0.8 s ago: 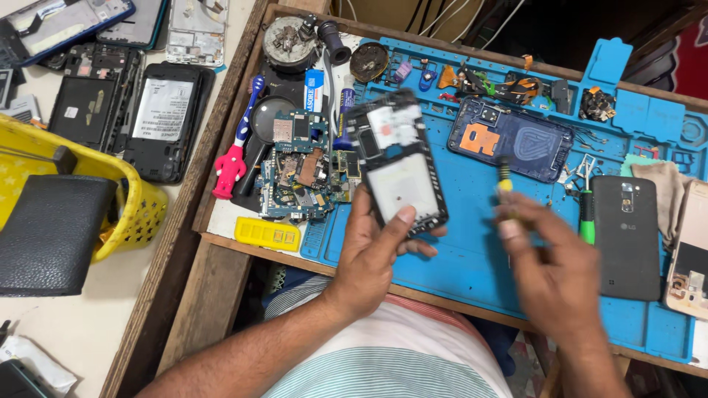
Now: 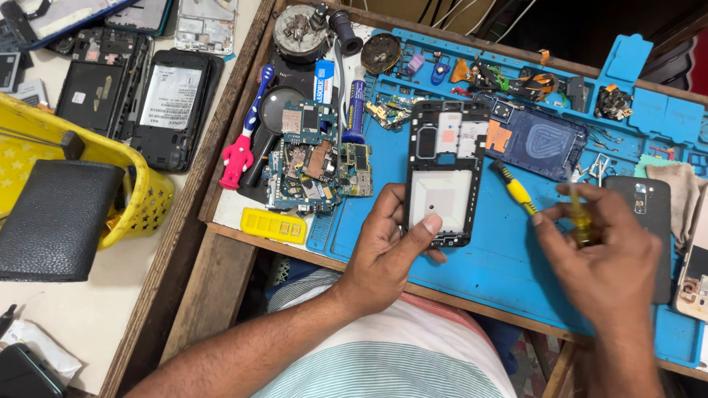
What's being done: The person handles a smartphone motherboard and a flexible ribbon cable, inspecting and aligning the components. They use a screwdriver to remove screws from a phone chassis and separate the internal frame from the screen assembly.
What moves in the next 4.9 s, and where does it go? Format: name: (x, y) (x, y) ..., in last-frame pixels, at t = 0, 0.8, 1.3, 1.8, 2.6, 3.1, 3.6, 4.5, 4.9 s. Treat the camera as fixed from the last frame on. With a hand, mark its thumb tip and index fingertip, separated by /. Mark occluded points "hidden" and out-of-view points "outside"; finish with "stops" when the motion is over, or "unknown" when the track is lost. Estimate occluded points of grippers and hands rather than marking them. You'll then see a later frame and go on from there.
black phone chassis with silver plate: (445, 172) (418, 165) (483, 200) (518, 194) (516, 205) (432, 187) (428, 188) (434, 197) (437, 205)
translucent yellow screwdriver: (580, 219) (500, 244) (468, 282) stops
left hand: (432, 221)/(432, 203) (412, 209)/(405, 173) (450, 240)/(454, 203) (451, 241)/(464, 204) (475, 282)/(458, 195) (378, 175)/(457, 199) (374, 173)/(455, 208) (376, 177)/(454, 223) (370, 179)/(461, 249)
right hand: (537, 220)/(568, 193) (491, 252)/(503, 225) (498, 252)/(504, 221) (527, 237)/(527, 211) (494, 263)/(516, 252) (452, 292)/(463, 262) (471, 280)/(481, 259) (466, 281)/(464, 252) (434, 305)/(450, 280)

